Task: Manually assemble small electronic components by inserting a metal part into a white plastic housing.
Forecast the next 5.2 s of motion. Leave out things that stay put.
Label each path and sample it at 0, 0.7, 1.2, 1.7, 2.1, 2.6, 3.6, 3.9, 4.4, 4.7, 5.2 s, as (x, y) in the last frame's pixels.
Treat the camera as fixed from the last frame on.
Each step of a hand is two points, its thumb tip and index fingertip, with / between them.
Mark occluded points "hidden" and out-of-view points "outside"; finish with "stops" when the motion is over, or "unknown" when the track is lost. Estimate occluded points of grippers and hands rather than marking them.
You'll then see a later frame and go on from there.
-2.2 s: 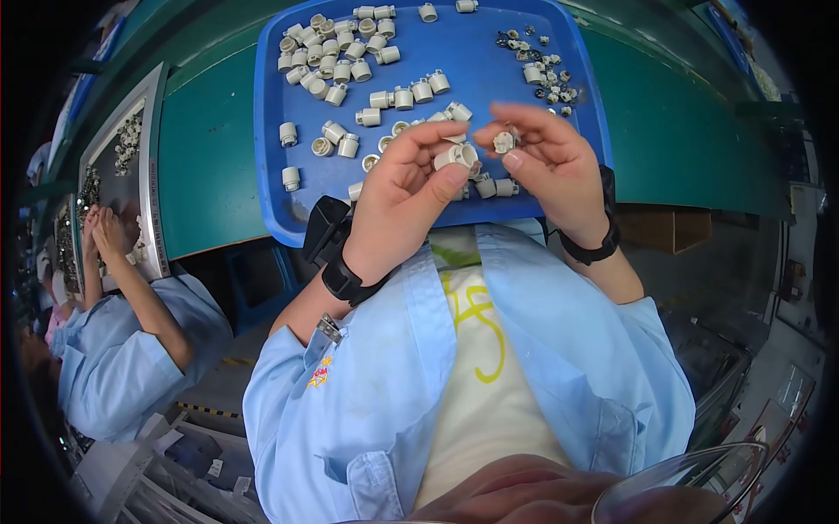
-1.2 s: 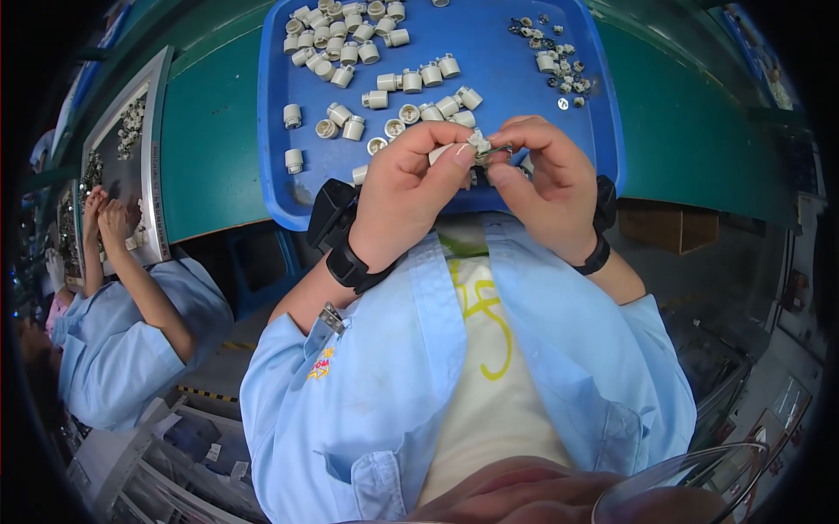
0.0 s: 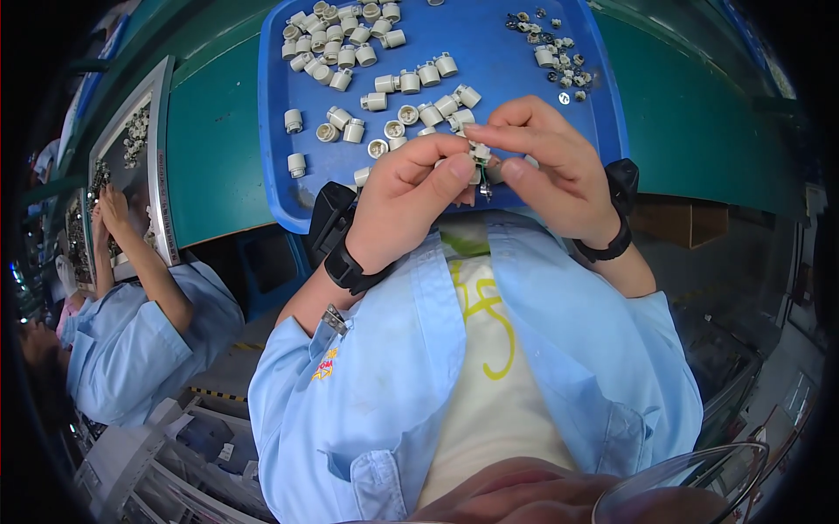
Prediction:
white plastic housing: (454, 162) (453, 168) (457, 171) (458, 172) (455, 149) (451, 157) (442, 159) (439, 158) (438, 164) (437, 170) (450, 187)
small metal insert: (481, 157) (486, 163) (489, 156) (491, 164) (492, 150) (475, 155) (456, 158) (452, 156) (448, 161) (445, 164) (465, 181)
left hand: (464, 166)/(479, 154) (472, 167)/(484, 159) (479, 174)/(487, 164) (479, 173)/(485, 157) (436, 131)/(462, 136) (450, 146)/(464, 139) (434, 158)/(437, 140) (434, 157)/(435, 139) (431, 167)/(428, 144) (436, 181)/(427, 152) (465, 204)/(445, 163)
right hand: (495, 190)/(477, 145) (491, 186)/(478, 137) (499, 167)/(496, 144) (501, 179)/(483, 148) (497, 168)/(494, 137) (481, 180)/(478, 156) (475, 167)/(461, 147) (469, 169)/(456, 148) (459, 176)/(456, 155) (457, 180)/(457, 165) (474, 190)/(472, 166)

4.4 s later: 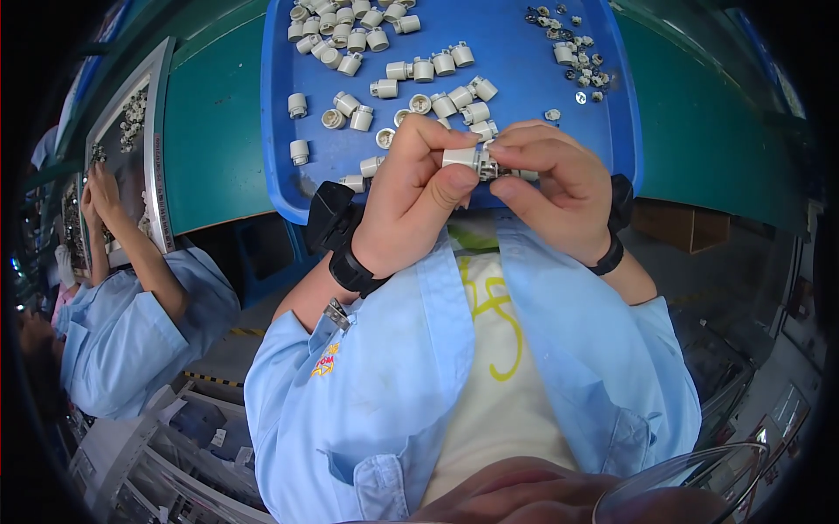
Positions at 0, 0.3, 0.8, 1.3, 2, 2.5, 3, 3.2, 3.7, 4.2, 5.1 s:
white plastic housing: (460, 161) (458, 167) (472, 186) (473, 156) outside outside outside outside outside outside hidden
small metal insert: (488, 165) (483, 168) (505, 189) (516, 157) hidden hidden hidden hidden hidden hidden hidden
white plastic housing: outside outside outside outside outside outside outside outside outside (484, 129) (445, 117)
left hand: (470, 172)/(466, 144) (473, 187)/(461, 152) (503, 216)/(483, 167) (513, 180)/(493, 137) (387, 32)/outside outside outside (331, 10)/(331, 2) (308, 211)/(302, 191) (357, 234)/(370, 127) (451, 134)/(444, 92)
right hand: (498, 183)/(498, 160) (495, 187)/(498, 171) (516, 202)/(514, 173) (532, 173)/(514, 137) outside unknown

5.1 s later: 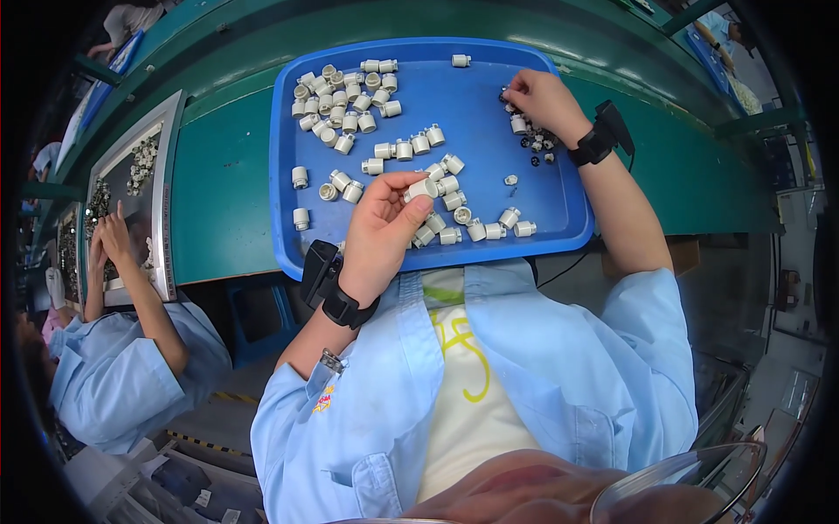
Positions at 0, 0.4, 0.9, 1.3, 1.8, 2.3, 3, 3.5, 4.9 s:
white plastic housing: (422, 191) (418, 195) (446, 209) (442, 219) (441, 223) (437, 237) (439, 211) (441, 206) (442, 232)
small metal insert: (506, 94) (500, 103) (485, 203) (487, 226) (484, 217) (480, 231) (481, 208) (475, 215) (427, 221)
left hand: (427, 201)/(423, 177) (415, 203)/(415, 175) (451, 218)/(459, 197) (473, 227)/(479, 204) (479, 226)/(480, 202) (469, 239)/(474, 218) (464, 219)/(460, 190) (458, 218)/(455, 182) (424, 239)/(412, 218)
right hand: (507, 97)/(512, 86) (510, 109)/(497, 96) (482, 214)/(476, 198) (488, 226)/(485, 214) (493, 224)/(491, 208) (476, 242)/(474, 222) (489, 218)/(484, 196) (479, 226)/(474, 205) (439, 229)/(429, 214)

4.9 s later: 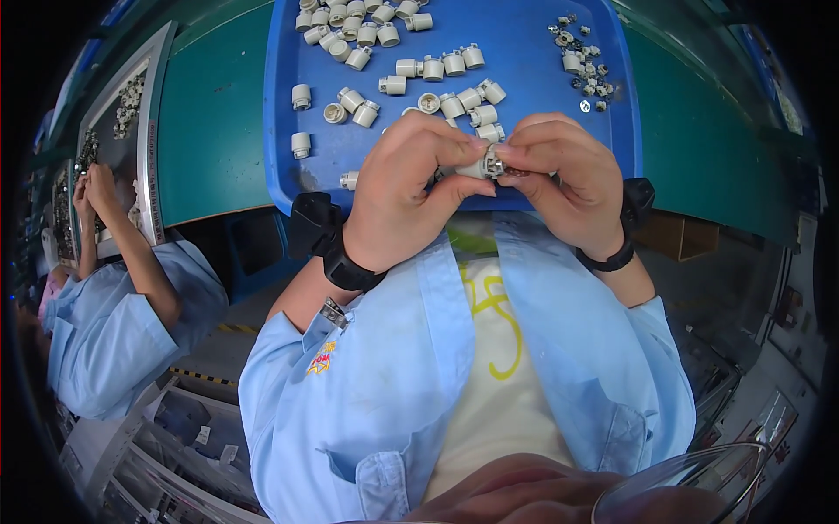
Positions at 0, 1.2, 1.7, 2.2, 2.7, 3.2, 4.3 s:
white plastic housing: (472, 166) (484, 180) (488, 179) (493, 175) (504, 195) hidden (514, 175)
small metal insert: (496, 164) (507, 180) (509, 178) (510, 174) (514, 199) (506, 217) (519, 196)
left hand: (484, 190)/(473, 156) (495, 201)/(482, 175) (497, 200)/(484, 174) (498, 200)/(486, 167) (493, 210)/(492, 191) (484, 225)/(490, 204) (495, 201)/(497, 134)
right hand: (510, 178)/(504, 155) (517, 188)/(525, 177) (518, 189)/(529, 178) (528, 197)/(527, 177) (528, 199)/(519, 177) (520, 211)/(512, 190) (514, 224)/(498, 157)

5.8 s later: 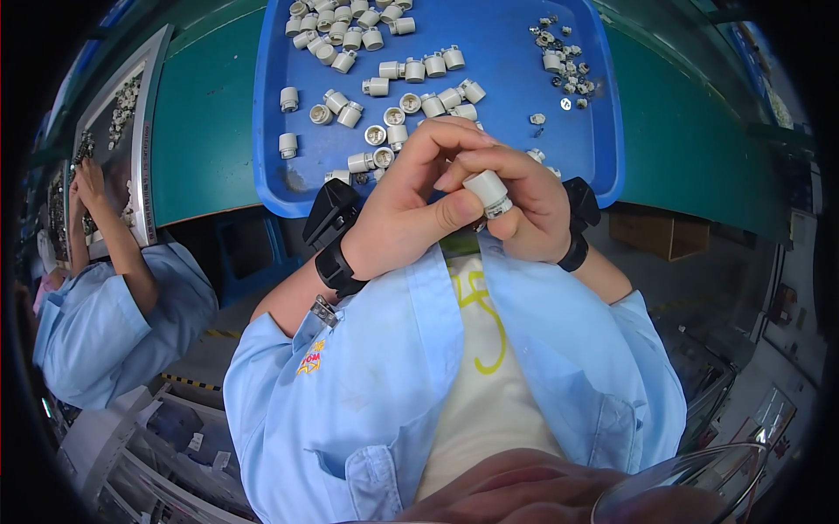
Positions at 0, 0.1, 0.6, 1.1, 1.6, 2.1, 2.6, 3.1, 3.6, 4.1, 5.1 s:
white plastic housing: (486, 189) (483, 187) (461, 157) (485, 179) (477, 134) (516, 147) (538, 146) (533, 144) (532, 142) (532, 156) (530, 183)
small metal insert: (497, 210) (495, 208) (482, 165) (487, 151) (492, 136) hidden hidden hidden hidden hidden hidden
left hand: (479, 205)/(486, 136) (475, 208)/(482, 140) (475, 176)/(466, 144) (479, 150)/(489, 163) (465, 114)/(471, 120) (500, 115)/(509, 114) (517, 137)/(523, 129) (517, 118)/(532, 115) (514, 107)/(530, 103) (509, 103)/(523, 99) (515, 137)/(533, 141)
right hand: (502, 235)/(460, 158) (500, 234)/(457, 159) (475, 178)/(478, 147) (492, 181)/(502, 170) (520, 131)/(520, 126) (530, 122)/(537, 142) (553, 147)/(558, 160) (549, 143)/(552, 157) (548, 140)/(550, 149) (535, 130)/(541, 140) (542, 171)/(543, 174)

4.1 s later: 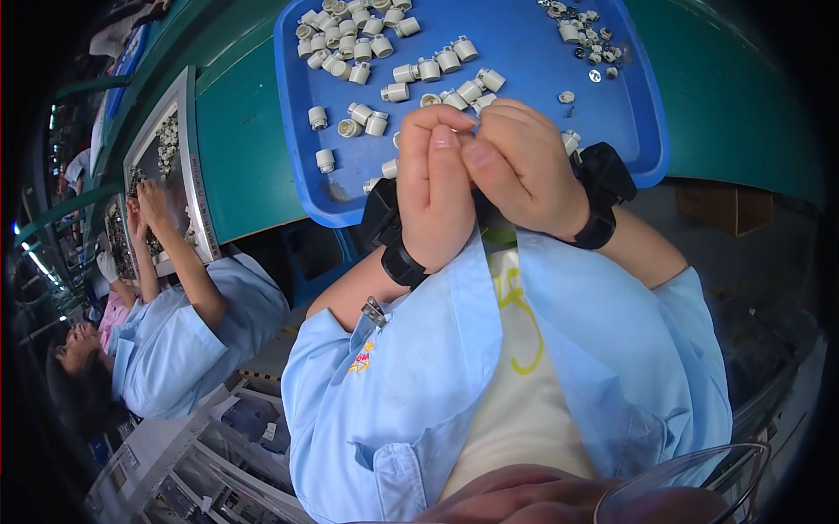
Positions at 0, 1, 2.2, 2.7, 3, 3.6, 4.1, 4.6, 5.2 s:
white plastic housing: (477, 182) (483, 209) (452, 203) (422, 190) (403, 190) (392, 183) (403, 195) (404, 204) (385, 221)
small metal insert: hidden hidden hidden (431, 184) (411, 185) (400, 179) hidden hidden (397, 221)
left hand: (445, 132)/(462, 122) (459, 165)/(479, 165) (432, 166)/(451, 160) (394, 168)/(410, 156) (373, 176)/(385, 162) (364, 171)/(375, 158) (376, 168)/(391, 157) (383, 175)/(398, 165) (364, 181)/(385, 173)
right hand: (470, 157)/(495, 158) (489, 197)/(500, 196) (455, 201)/(470, 188) (426, 207)/(442, 184) (416, 200)/(415, 178) (402, 189)/(402, 171) (411, 186)/(406, 168) (412, 197)/(401, 180) (394, 246)/(381, 211)

